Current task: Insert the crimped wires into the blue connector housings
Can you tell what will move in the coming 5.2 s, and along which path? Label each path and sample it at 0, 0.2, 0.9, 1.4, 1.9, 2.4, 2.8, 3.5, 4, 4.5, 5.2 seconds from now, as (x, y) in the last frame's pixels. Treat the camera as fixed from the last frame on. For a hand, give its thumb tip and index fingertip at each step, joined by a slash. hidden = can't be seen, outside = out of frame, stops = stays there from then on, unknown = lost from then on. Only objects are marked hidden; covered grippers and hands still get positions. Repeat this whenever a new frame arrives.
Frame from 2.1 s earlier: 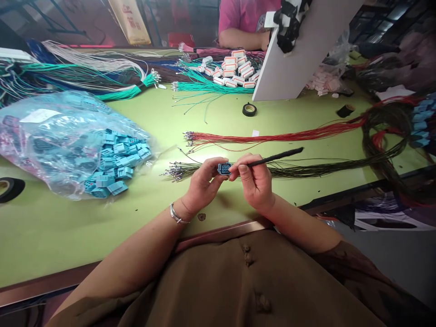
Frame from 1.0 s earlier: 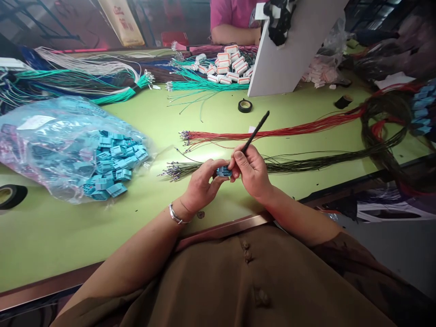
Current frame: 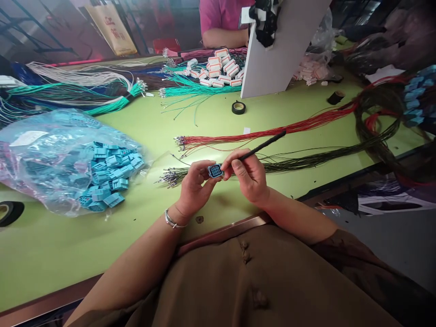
black pen-like pick tool: (259, 148) (259, 150) (256, 157) (249, 159) (253, 158) (254, 154) (280, 149) (247, 148) (251, 151) (252, 168) (250, 170)
left hand: (219, 180)/(213, 165) (219, 179)/(212, 165) (218, 179)/(212, 164) (217, 177)/(212, 164) (218, 178)/(216, 166) (220, 178)/(219, 166) (220, 178)/(218, 165) (207, 165)/(218, 158) (207, 168)/(218, 162) (214, 178)/(223, 174) (217, 178)/(227, 174)
right hand: (234, 162)/(228, 165) (234, 163)/(227, 165) (231, 169)/(225, 169) (224, 171)/(222, 171) (226, 169)/(226, 172) (228, 168)/(228, 170) (248, 159)/(243, 162) (227, 163)/(222, 167) (229, 162)/(222, 166) (236, 173)/(229, 175) (230, 176)/(223, 176)

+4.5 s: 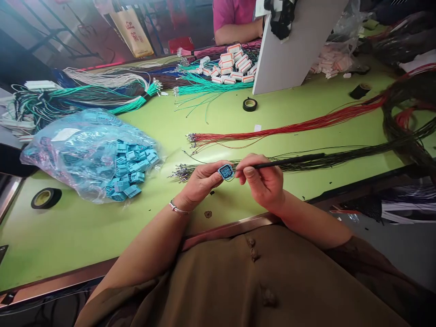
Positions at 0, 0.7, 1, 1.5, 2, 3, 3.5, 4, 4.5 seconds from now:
black pen-like pick tool: (262, 165) (260, 167) (260, 168) (266, 184) (260, 161) (260, 151) (269, 186) (274, 187) (265, 199)
left hand: (223, 174)/(232, 170) (226, 175)/(236, 171) (227, 176)/(237, 172) (225, 176)/(235, 170) (226, 176)/(235, 168) (229, 182)/(239, 171) (223, 176)/(233, 168) stops
right hand: (246, 170)/(238, 172) (239, 173)/(232, 173) (239, 174)/(233, 176) (233, 180)/(229, 182) (232, 173)/(231, 175) (235, 167)/(235, 175) (235, 181)/(230, 183) (237, 183)/(231, 183) (231, 186)/(227, 187)

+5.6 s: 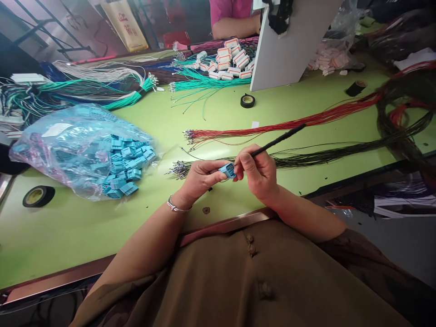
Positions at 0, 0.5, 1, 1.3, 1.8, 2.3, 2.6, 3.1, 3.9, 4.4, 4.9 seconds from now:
black pen-like pick tool: (272, 143) (277, 121) (270, 103) (283, 95) stops
blue connector housing: (228, 171) (195, 145) (181, 141) (173, 136) (164, 137) (151, 136) (149, 134) (185, 144) (188, 146) (189, 145) (192, 148)
thin dark crimped wire: hidden hidden hidden hidden hidden (190, 154) (183, 151) (199, 145) (201, 148) stops
left hand: (228, 175)/(233, 167) (189, 141)/(195, 150) (173, 137)/(177, 128) (168, 133)/(170, 130) (161, 135)/(161, 125) (140, 129)/(142, 128) (143, 131)/(142, 128) (181, 140)/(184, 136) (184, 142)/(189, 141) (192, 145)/(190, 142) (194, 147)/(193, 143)
right hand: (244, 156)/(239, 165) (253, 125)/(248, 126) (269, 102)/(276, 99) (230, 129)/(228, 131) (203, 181)/(196, 182) (195, 154)/(197, 155) (188, 150)/(187, 152) (202, 144)/(202, 150) (203, 147)/(204, 151) stops

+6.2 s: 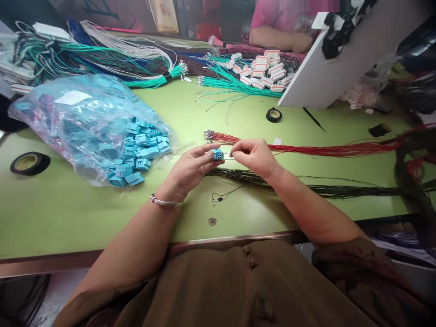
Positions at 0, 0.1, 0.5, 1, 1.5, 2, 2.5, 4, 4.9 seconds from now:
blue connector housing: (218, 154) (220, 156) (220, 155) (221, 156) (223, 157) (219, 161) (233, 209) stops
thin dark crimped wire: hidden hidden hidden hidden hidden hidden (215, 171) (223, 164) (223, 164)
left hand: (218, 152)/(219, 147) (218, 153)/(220, 146) (219, 153)/(219, 147) (223, 154)/(220, 148) (228, 159)/(223, 151) (226, 167)/(226, 160) (192, 188)/(191, 188) (209, 156)/(211, 152) (217, 163)/(213, 155)
right hand: (235, 155)/(230, 158) (233, 158)/(230, 161) (234, 158)/(232, 161) (233, 158)/(229, 161) (235, 158)/(231, 162) (219, 204)/(216, 209) (211, 175)/(215, 174) (223, 162)/(226, 167) (224, 164)/(228, 167)

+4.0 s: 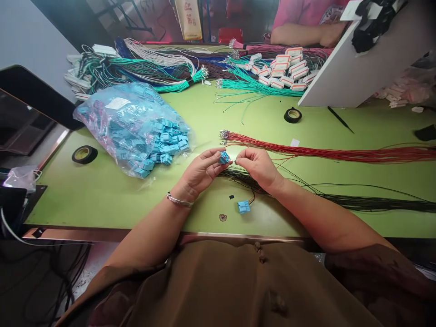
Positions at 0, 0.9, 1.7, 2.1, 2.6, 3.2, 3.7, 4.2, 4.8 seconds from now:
blue connector housing: (224, 158) (226, 159) (224, 158) (229, 161) (225, 161) (232, 166) (232, 168) (222, 163) (229, 169)
left hand: (223, 153)/(225, 150) (229, 161)/(226, 153) (227, 158)/(223, 151) (232, 163)/(228, 155) (229, 161)/(227, 155) (235, 168)/(234, 162) (236, 169)/(234, 163) (228, 168)/(226, 162) (231, 172)/(232, 164)
right hand: (236, 160)/(238, 165) (237, 162)/(240, 165) (240, 161)/(240, 161) (235, 164)/(238, 165) (246, 151)/(247, 155) (256, 143)/(259, 147) (254, 149)/(255, 152) (250, 153)/(249, 155) (243, 154)/(240, 157)

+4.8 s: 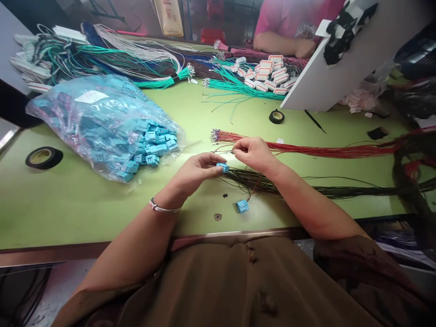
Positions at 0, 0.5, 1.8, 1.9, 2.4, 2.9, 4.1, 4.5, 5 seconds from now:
blue connector housing: (223, 168) (222, 159) (225, 162) (227, 164) (270, 237) (224, 192) stops
thin dark crimped wire: hidden hidden hidden hidden hidden (213, 164) (228, 163) (226, 165) (227, 168)
left hand: (227, 170)/(226, 164) (224, 160)/(221, 154) (230, 166)/(227, 158) (231, 166)/(227, 159) (249, 249)/(261, 247) (175, 147)/(181, 144) (217, 152)/(219, 151) (217, 152)/(220, 153) (220, 153)/(223, 160)
right hand: (236, 154)/(232, 157) (237, 161)/(240, 168) (236, 166)/(236, 170) (235, 167)/(235, 172) (221, 184)/(227, 186) (216, 173)/(212, 174) (228, 163)/(229, 171) (227, 165)/(229, 173) (228, 169)/(232, 177)

